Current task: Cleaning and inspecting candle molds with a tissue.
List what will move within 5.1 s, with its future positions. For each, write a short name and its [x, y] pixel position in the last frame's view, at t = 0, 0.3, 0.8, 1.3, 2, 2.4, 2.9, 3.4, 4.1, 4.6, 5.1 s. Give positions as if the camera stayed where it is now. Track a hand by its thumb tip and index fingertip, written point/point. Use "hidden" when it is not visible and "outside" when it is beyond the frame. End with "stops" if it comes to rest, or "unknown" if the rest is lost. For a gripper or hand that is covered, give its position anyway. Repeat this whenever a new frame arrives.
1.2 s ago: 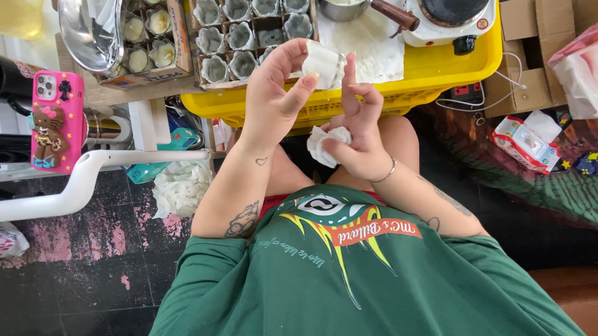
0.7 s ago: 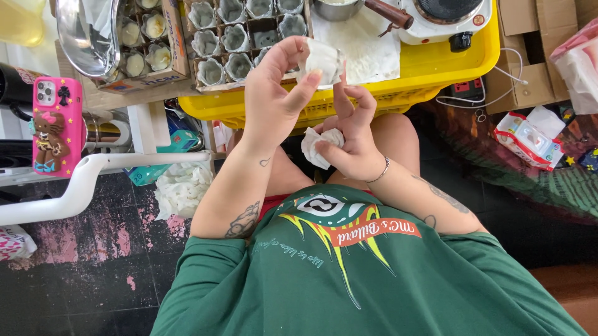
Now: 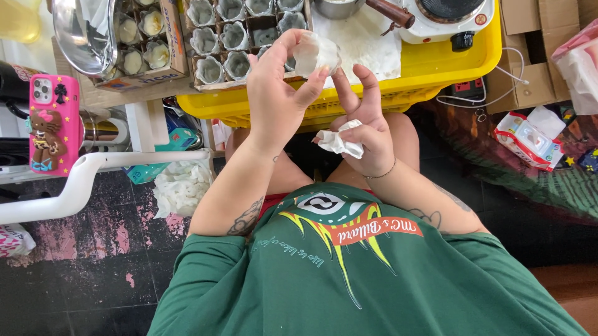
scalloped glass candle mold: [317, 57] [314, 57] [317, 56] [317, 54] [263, 43] [257, 58] [259, 61] [267, 65] [286, 66] [283, 72] [290, 75]
crumpled white tissue: [338, 141] [351, 135] [362, 127] [355, 128] [384, 119] hidden hidden hidden [363, 57] [360, 90] [357, 129]
left hand: [326, 70]/[304, 37] [329, 74]/[303, 37] [335, 73]/[305, 35] [333, 71]/[307, 31] [281, 58]/[251, 24] [274, 71]/[244, 38] [276, 74]/[244, 41] [281, 80]/[252, 46] [299, 82]/[274, 48] [295, 86]/[271, 53] [301, 89]/[279, 57]
right hand: [349, 137]/[358, 66] [361, 129]/[358, 61] [373, 117]/[354, 58] [366, 123]/[362, 53] [393, 110]/[377, 48] [340, 53]/[339, 43] [350, 53]/[350, 50] [361, 55]/[354, 43] [365, 65]/[361, 49] [372, 43]/[371, 13] [382, 70]/[380, 50]

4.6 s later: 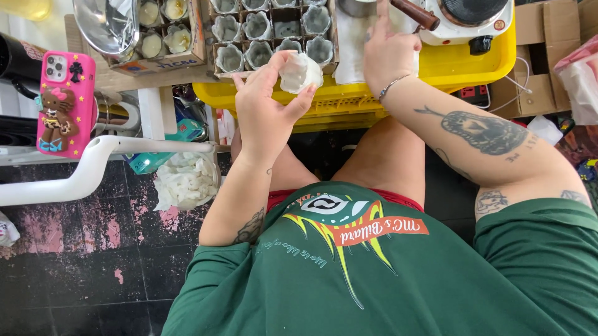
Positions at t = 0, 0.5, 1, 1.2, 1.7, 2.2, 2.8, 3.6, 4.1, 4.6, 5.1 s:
scalloped glass candle mold: [301, 74] [308, 77] [338, 87] [339, 95] [337, 103] [335, 97] [318, 101] [314, 99] [313, 102] [316, 102] [318, 105]
crumpled white tissue: [374, 96] [371, 133] [368, 177] [381, 171] [391, 166] [373, 177] hidden hidden hidden [379, 76] hidden
left hand: [313, 88]/[290, 55] [318, 92]/[298, 59] [341, 111]/[326, 61] [345, 115]/[328, 71] [347, 120]/[331, 79] [344, 109]/[330, 73] [329, 116]/[307, 82] [324, 116]/[300, 82] [324, 116]/[301, 84] [327, 118]/[304, 84] [328, 120]/[308, 86]
right hand: [382, 51]/[382, 23] [394, 77]/[392, 57] [374, 166]/[387, 126] [391, 163]/[395, 120] [401, 153]/[401, 110] [382, 166]/[389, 118] [377, 64]/[376, 42] [378, 62]/[377, 46] [384, 48]/[383, 14] [385, 62]/[388, 27] [379, 36]/[377, 5]

